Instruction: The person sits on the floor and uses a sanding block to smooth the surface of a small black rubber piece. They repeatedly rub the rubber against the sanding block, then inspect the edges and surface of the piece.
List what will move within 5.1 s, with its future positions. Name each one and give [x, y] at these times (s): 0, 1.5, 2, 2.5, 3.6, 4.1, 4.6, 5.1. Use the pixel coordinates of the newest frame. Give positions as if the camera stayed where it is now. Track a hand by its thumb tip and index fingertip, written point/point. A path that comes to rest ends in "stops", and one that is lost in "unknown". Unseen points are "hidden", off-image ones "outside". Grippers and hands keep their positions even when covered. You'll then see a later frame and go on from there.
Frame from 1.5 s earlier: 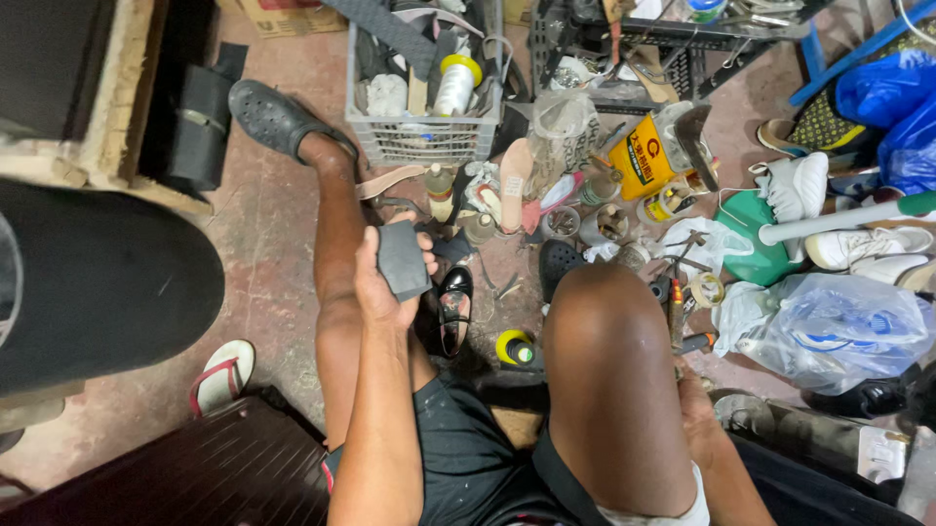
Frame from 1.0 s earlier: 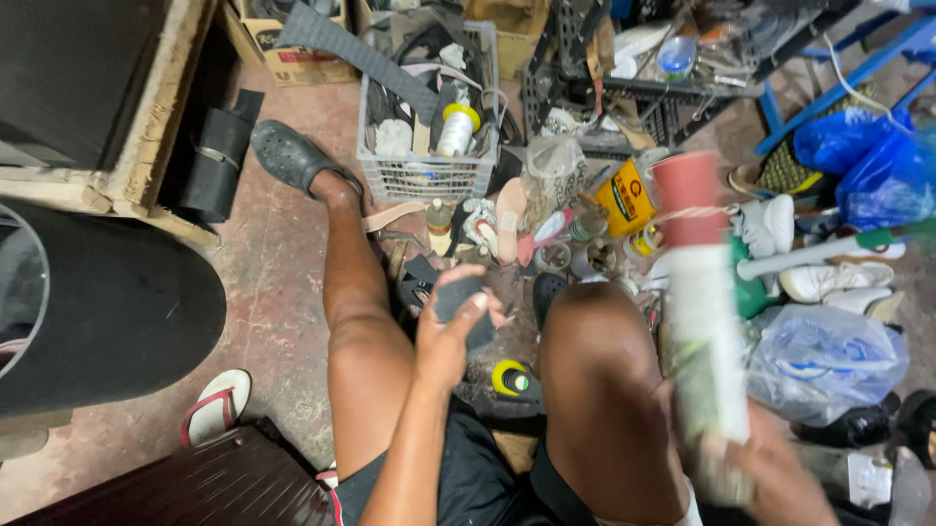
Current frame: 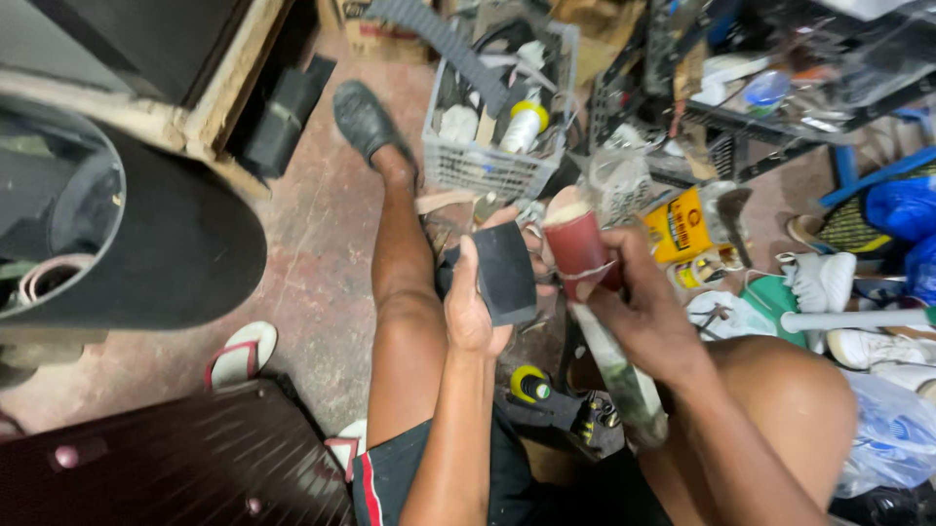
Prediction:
sanding tube with red sandpaper: [607, 329] [564, 386] [545, 381] [529, 402] [541, 368] [539, 392] [532, 385] [540, 390]
black rubber piece: [505, 273] [469, 266] [480, 272] [472, 276] [493, 282] [490, 267] [487, 261] [495, 256]
left hand: [459, 238]/[513, 211] [429, 242]/[468, 228] [447, 249]/[486, 237] [436, 253]/[474, 236] [500, 271]/[497, 249] [462, 251]/[501, 241] [467, 259]/[497, 240] [472, 253]/[499, 234]
right hand: [581, 285]/[586, 241] [528, 333]/[542, 306] [501, 303]/[516, 253] [502, 322]/[512, 276] [505, 295]/[522, 254] [512, 299]/[524, 254] [508, 294]/[516, 251] [512, 309]/[521, 266]

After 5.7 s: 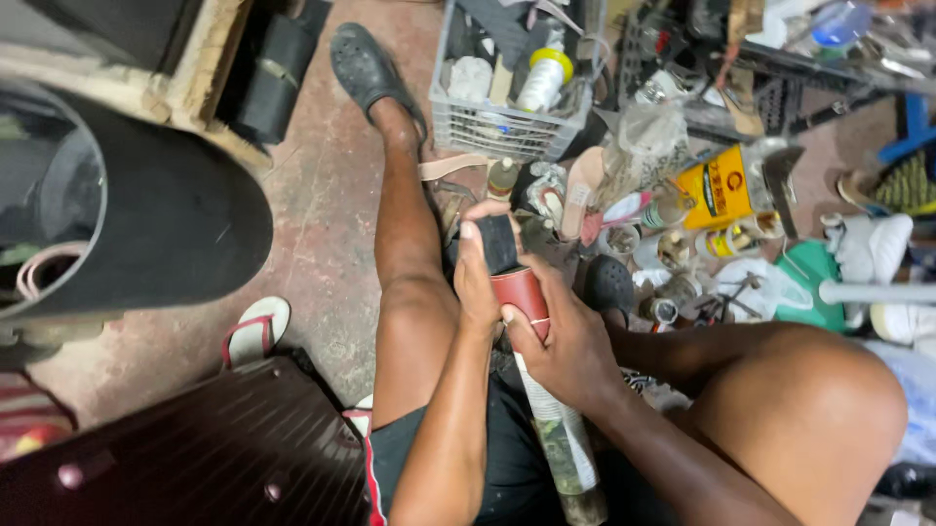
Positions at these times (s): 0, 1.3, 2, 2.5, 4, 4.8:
sanding tube with red sandpaper: [551, 397] [545, 395] [546, 368] [529, 386] [557, 383] [550, 357]
black rubber piece: [496, 244] [495, 251] [491, 258] [480, 252] [509, 256] [513, 263]
left hand: [465, 232]/[507, 217] [486, 249]/[494, 215] [452, 227]/[497, 215] [440, 227]/[484, 210] [484, 237]/[507, 223] [495, 238]/[520, 232]
right hand: [513, 292]/[532, 236] [515, 308]/[527, 255] [515, 293]/[529, 249] [506, 308]/[526, 253] [518, 281]/[538, 228] [524, 263]/[549, 212]

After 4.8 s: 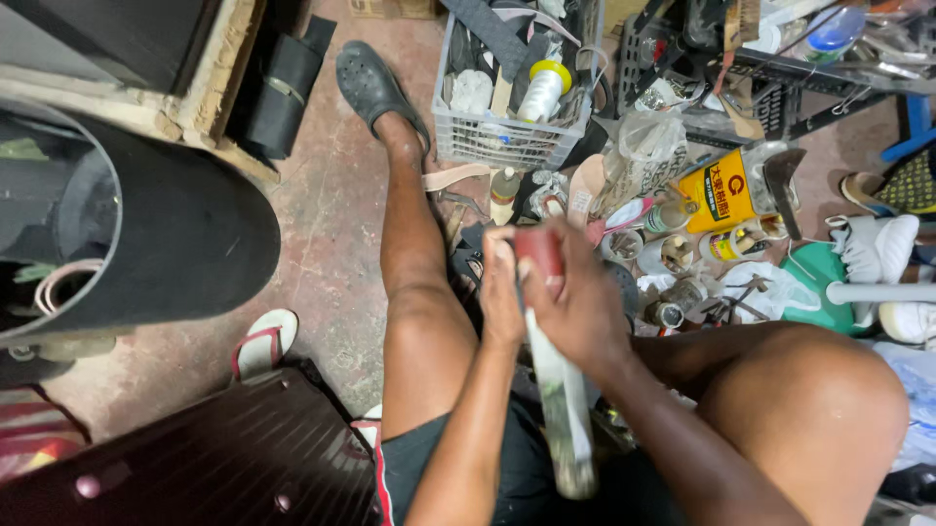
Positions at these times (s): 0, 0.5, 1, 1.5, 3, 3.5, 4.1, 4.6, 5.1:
sanding tube with red sandpaper: [556, 362] [565, 340] [559, 366] [572, 371] [563, 372] [556, 328] [563, 340] [580, 305] [567, 323]
black rubber piece: [516, 270] [528, 278] [512, 245] [509, 268] [510, 247] [522, 275] [513, 271] [523, 272] [526, 278]
right hand: [527, 269]/[551, 219] [543, 251]/[568, 202] [524, 266]/[549, 211] [540, 286]/[554, 236] [521, 281]/[536, 227] [539, 239]/[568, 191] [530, 257]/[558, 207] [570, 218]/[599, 173] [529, 249]/[553, 201]

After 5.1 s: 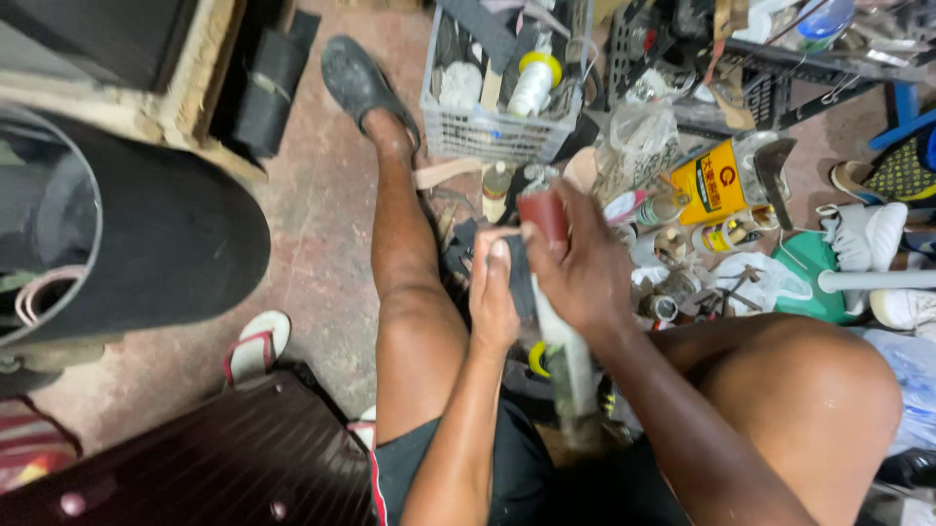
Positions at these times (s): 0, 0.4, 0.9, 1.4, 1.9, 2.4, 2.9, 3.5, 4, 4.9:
sanding tube with red sandpaper: [562, 320] [568, 347] [563, 325] [565, 370] [585, 385] [563, 383] [585, 393] [565, 397] [562, 364] [558, 382]
black rubber piece: [519, 275] [495, 264] [516, 274] [494, 262] [490, 265] [503, 261] [479, 267] [505, 270] [488, 265] [483, 261]
left hand: [491, 245]/[511, 235] [462, 238]/[494, 228] [489, 245]/[512, 237] [463, 239]/[493, 230] [453, 237]/[490, 228] [484, 251]/[510, 245] [439, 234]/[480, 229] [478, 240]/[508, 236] [456, 235]/[492, 231] [446, 229]/[482, 222]
right hand: [522, 246]/[545, 197] [540, 270]/[562, 216] [526, 251]/[550, 205] [535, 282]/[558, 231] [542, 310]/[548, 260] [525, 282]/[547, 229] [547, 332]/[553, 272] [533, 306]/[545, 260] [536, 288]/[562, 236] [537, 302]/[560, 254]

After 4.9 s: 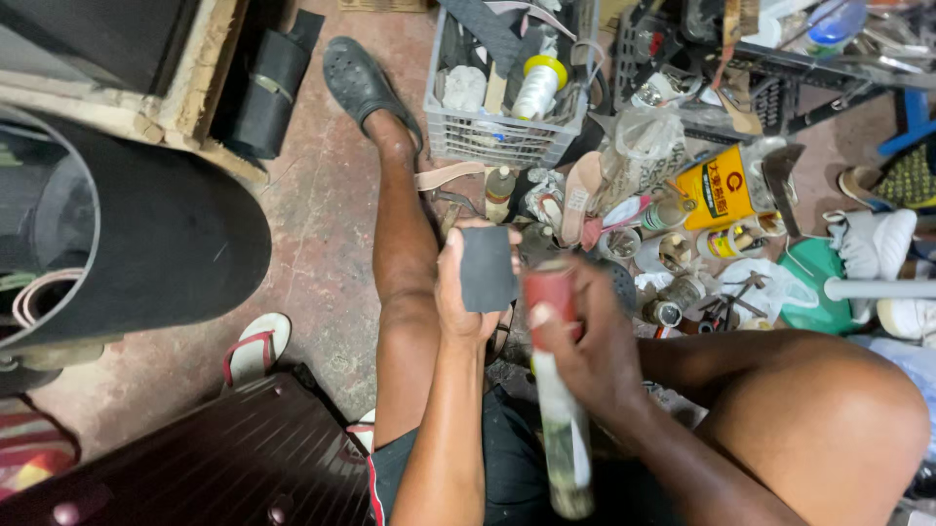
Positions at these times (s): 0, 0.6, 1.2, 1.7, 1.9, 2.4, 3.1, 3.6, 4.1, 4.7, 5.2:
sanding tube with red sandpaper: [560, 392] [559, 397] [556, 408] [543, 446] [587, 396] [570, 389] [590, 387] [598, 380] [601, 383] [597, 378] [569, 371]
black rubber piece: [486, 267] [485, 259] [492, 254] [478, 250] [457, 259] [485, 269] [419, 257] [437, 272] [490, 287] [504, 294] hidden
black rubber piece: hidden hidden hidden hidden hidden hidden [507, 264] [529, 240] [528, 249] [529, 268] [503, 263]
left hand: [448, 235]/[485, 228] [447, 231]/[486, 221] [450, 231]/[494, 221] [435, 226]/[478, 214] [405, 232]/[462, 210] [432, 244]/[490, 217] [360, 244]/[417, 210] [403, 250]/[441, 225] [498, 260]/[505, 242] [519, 263]/[525, 248] [497, 251]/[507, 234]
right hand: [540, 310]/[564, 261] [525, 332]/[542, 278] [520, 340]/[529, 287] [500, 383]/[492, 331] [566, 337]/[552, 298] [555, 308]/[523, 300] [577, 315]/[546, 292] [607, 299]/[558, 279] [607, 301]/[550, 290] [603, 280]/[540, 294] [552, 289]/[537, 279]

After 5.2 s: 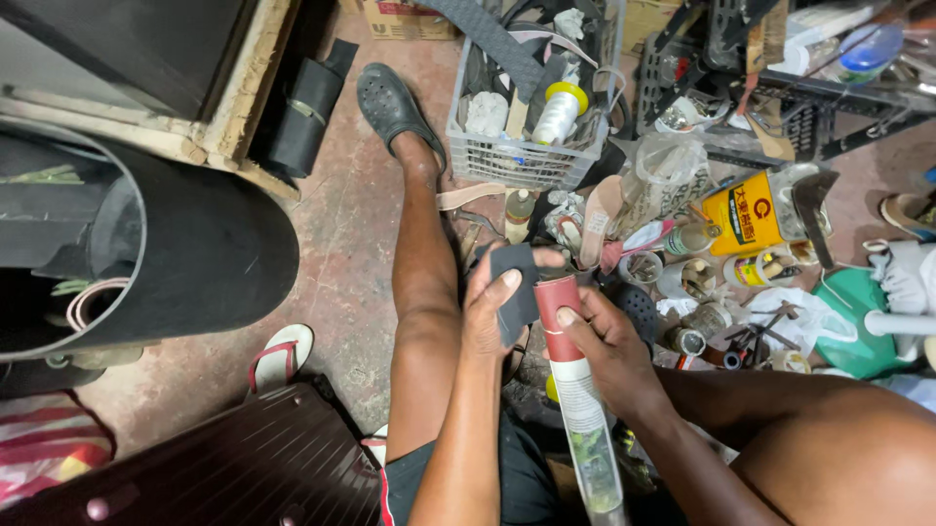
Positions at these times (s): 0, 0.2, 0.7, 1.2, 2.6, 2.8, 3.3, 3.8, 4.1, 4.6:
sanding tube with red sandpaper: [579, 397] [577, 399] [583, 375] [574, 448] [597, 405] [605, 403] [600, 412] [587, 426] [575, 439] [567, 434]
black rubber piece: hidden hidden hidden hidden [510, 318] [517, 323] [507, 334] [490, 318] [485, 325] [490, 316]
black rubber piece: [515, 286] [507, 280] [497, 283] [488, 285] [533, 279] [536, 278] [515, 293] [478, 275] [469, 276] [503, 275]
left hand: [510, 275]/[520, 258] [477, 255]/[511, 231] [513, 272]/[540, 252] [454, 248]/[505, 237] [502, 249]/[514, 260] [491, 254]/[536, 238] [468, 258]/[536, 246] [439, 250]/[480, 225] [437, 255]/[468, 228] [445, 256]/[498, 220]
right hand: [564, 314]/[551, 303] [554, 312]/[544, 302] [553, 287]/[567, 259] [531, 374]/[536, 336] [580, 316]/[579, 298] [587, 307]/[578, 298] [581, 332]/[577, 308] [545, 377]/[539, 335] [520, 418]/[508, 359] [522, 385]/[514, 344]

